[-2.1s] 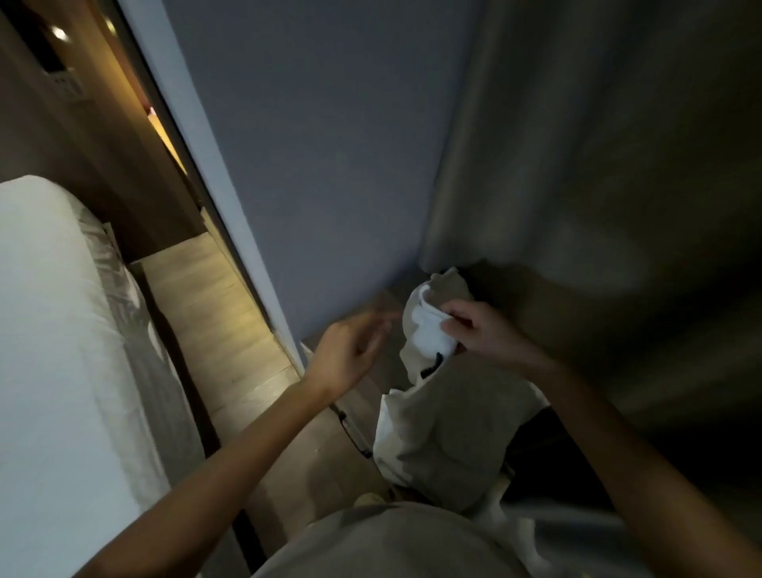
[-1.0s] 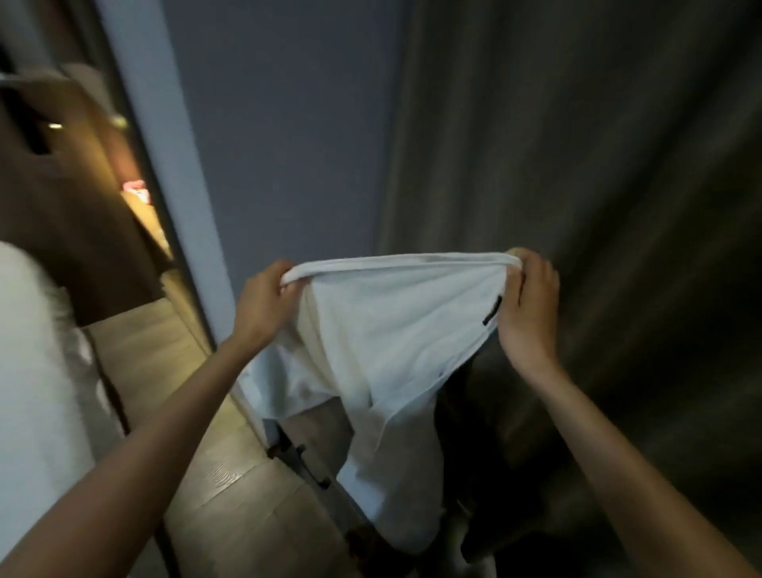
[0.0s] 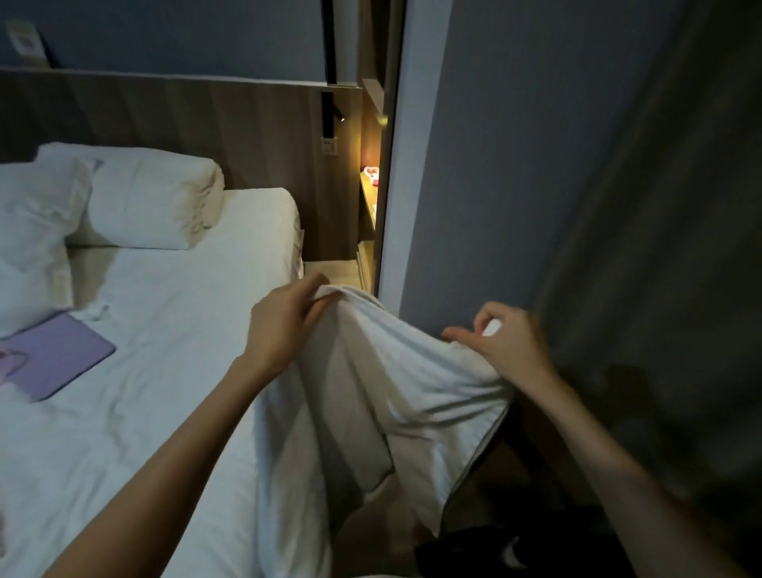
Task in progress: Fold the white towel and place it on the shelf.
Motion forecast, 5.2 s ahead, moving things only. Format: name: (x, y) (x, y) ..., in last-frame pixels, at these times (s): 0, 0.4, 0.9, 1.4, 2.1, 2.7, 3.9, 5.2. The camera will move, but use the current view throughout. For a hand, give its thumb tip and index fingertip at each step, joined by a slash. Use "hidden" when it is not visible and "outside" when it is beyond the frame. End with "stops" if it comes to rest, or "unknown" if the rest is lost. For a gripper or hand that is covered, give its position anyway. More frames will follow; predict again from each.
white towel: (369, 411) (380, 427) (335, 440) (388, 393) (400, 397) (392, 410) (399, 417) (391, 425)
left hand: (333, 292)/(333, 288) (316, 345)/(322, 333) (376, 367)/(389, 342) (357, 357)/(361, 337) (293, 340)/(293, 330) (292, 381)/(293, 375) (276, 381)/(277, 362) (256, 367)/(250, 369)
right hand: (444, 329)/(476, 334) (475, 372)/(493, 381) (379, 384)/(383, 361) (457, 306)/(452, 294) (507, 329)/(510, 322) (497, 335)/(498, 326) (500, 355)/(499, 342) (512, 366)/(512, 361)

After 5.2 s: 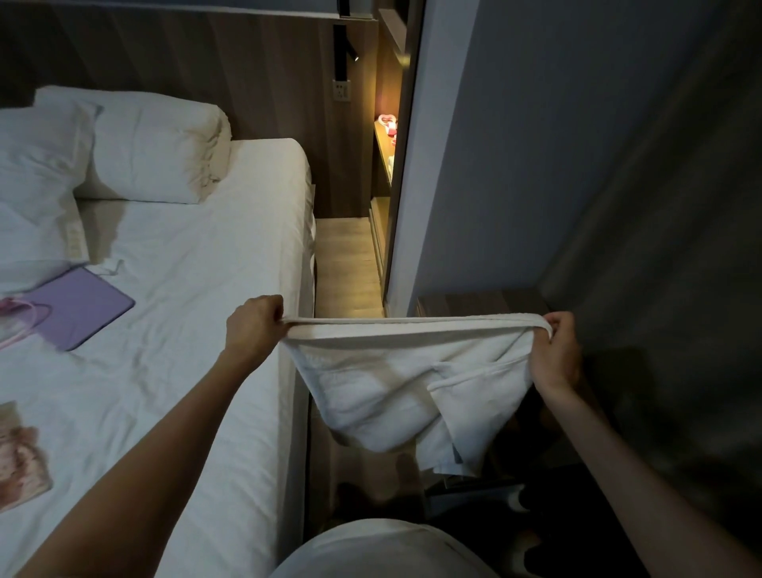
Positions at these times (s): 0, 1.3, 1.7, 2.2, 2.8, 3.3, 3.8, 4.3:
white towel: (417, 381) (420, 385) (428, 378) (403, 366) (423, 369) (428, 360) (422, 383) (407, 369)
left hand: (279, 322)/(273, 324) (282, 351)/(308, 352) (317, 381)/(315, 362) (298, 282)/(287, 317) (386, 323)/(381, 329) (339, 313)/(350, 306) (448, 369)/(423, 289) (411, 325)/(420, 283)
right hand: (543, 326)/(543, 321) (538, 324)/(539, 320) (543, 309)/(545, 302) (520, 312)/(523, 307) (498, 280)/(513, 252) (505, 288)/(507, 266) (478, 285)/(473, 264) (509, 296)/(508, 290)

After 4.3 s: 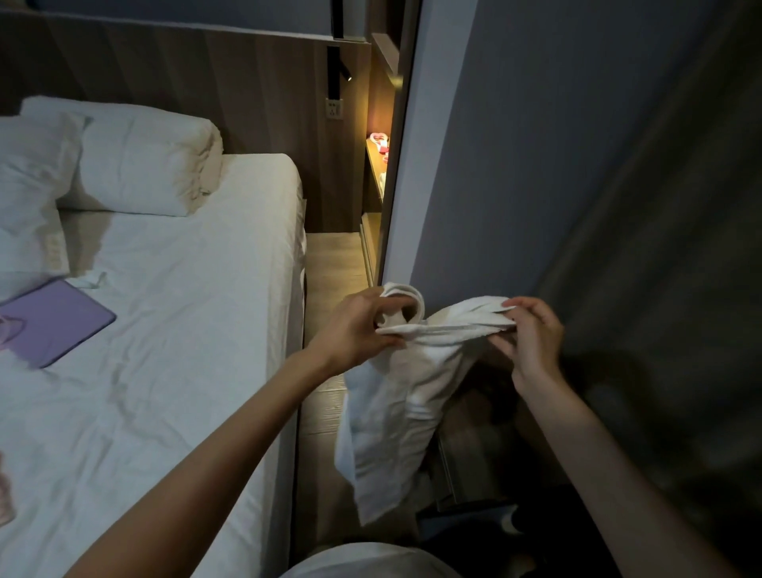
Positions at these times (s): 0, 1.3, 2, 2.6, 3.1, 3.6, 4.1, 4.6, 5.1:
white towel: (402, 387) (422, 398) (397, 408) (426, 389) (425, 382) (412, 375) (414, 376) (413, 399) (408, 386)
left hand: (406, 342)/(415, 299) (399, 325)/(417, 321) (429, 342)/(423, 319) (410, 304)/(399, 295) (404, 273)/(396, 259) (399, 293)/(412, 278) (397, 285)/(422, 281) (380, 282)/(376, 261) (397, 296)/(402, 274)
right hand: (505, 313)/(504, 306) (491, 315)/(472, 313) (472, 312)/(462, 314) (485, 311)/(476, 321) (487, 303)/(499, 318) (464, 299)/(472, 311) (440, 300)/(449, 300) (414, 346)/(420, 332) (418, 298)/(434, 290)

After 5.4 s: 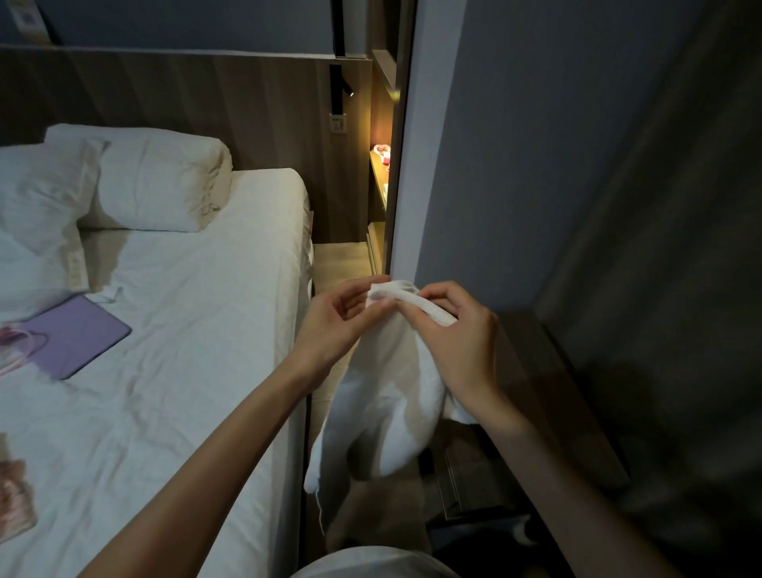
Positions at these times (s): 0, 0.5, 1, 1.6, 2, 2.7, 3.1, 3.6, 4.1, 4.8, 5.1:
white towel: (387, 393) (339, 382) (341, 381) (356, 367) (362, 345) (406, 294) (513, 260) (618, 196) (531, 337) (496, 400) (482, 435)
left hand: (388, 295)/(391, 274) (324, 287)/(342, 274) (297, 286)/(314, 270) (273, 271)/(279, 256) (277, 241)/(278, 228) (342, 113)/(346, 97) (465, 82)/(467, 71) (555, 77)/(556, 65) (459, 290)/(469, 286) (423, 401)/(427, 408) (409, 471)/(417, 471)
right hand: (399, 306)/(413, 294) (376, 380)/(367, 347) (420, 375)/(431, 389) (459, 330)/(483, 322) (465, 302)/(474, 300) (575, 192)/(594, 184) (718, 144)/(722, 120) outside (649, 379)/(640, 374) (583, 521)/(576, 515) (536, 569)/(521, 566)

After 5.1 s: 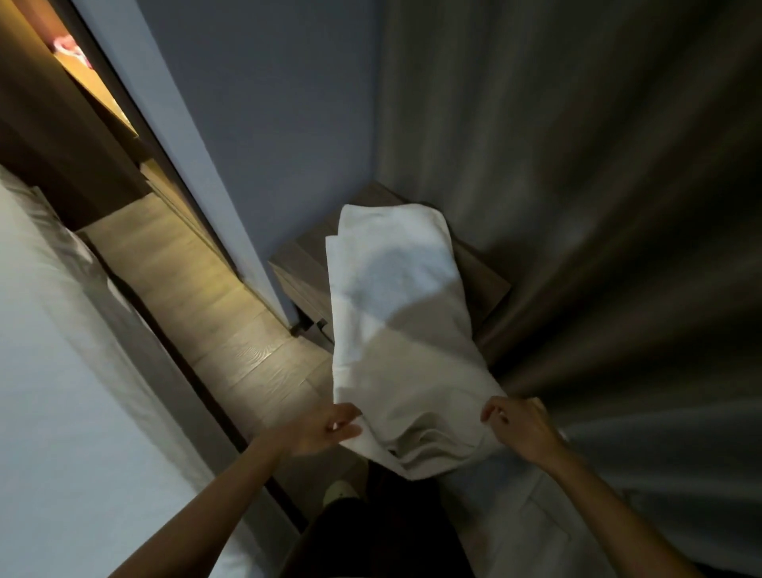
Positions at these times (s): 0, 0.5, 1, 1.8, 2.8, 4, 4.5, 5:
white towel: (402, 340) (402, 310) (409, 267) (395, 275) (401, 283) (390, 293) (385, 282) (384, 285)
left hand: (357, 425)/(364, 415) (336, 341)/(340, 339) (338, 241)/(336, 248) (337, 253)/(335, 258) (363, 353)/(369, 361) (338, 272)/(331, 270) (342, 267)/(333, 272) (350, 281)/(354, 292)
right hand: (496, 414)/(484, 420) (513, 349)/(502, 348) (485, 237)/(483, 230) (431, 262)/(443, 245) (488, 351)/(480, 347) (394, 267)/(389, 261) (323, 236)/(335, 227) (338, 244)/(334, 244)

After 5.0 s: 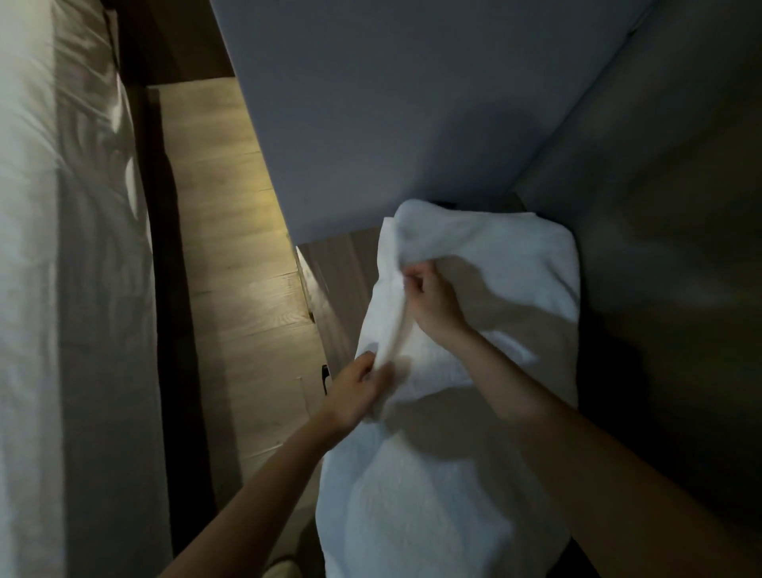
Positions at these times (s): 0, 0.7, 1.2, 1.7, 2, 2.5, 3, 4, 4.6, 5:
white towel: (446, 393) (455, 421) (464, 444) (464, 441) (458, 440) (461, 448) outside hidden hidden hidden
left hand: (395, 359)/(392, 373) (357, 440)/(355, 432) (368, 471)/(363, 464) (373, 564)/(367, 545) (346, 537)/(337, 519) outside/(362, 524) outside/(363, 510) unknown
right hand: (408, 279)/(402, 275) (500, 475)/(538, 467) (567, 530)/(577, 525) (518, 576)/(550, 546) outside/(559, 557) outside/(537, 548) outside/(677, 575) unknown

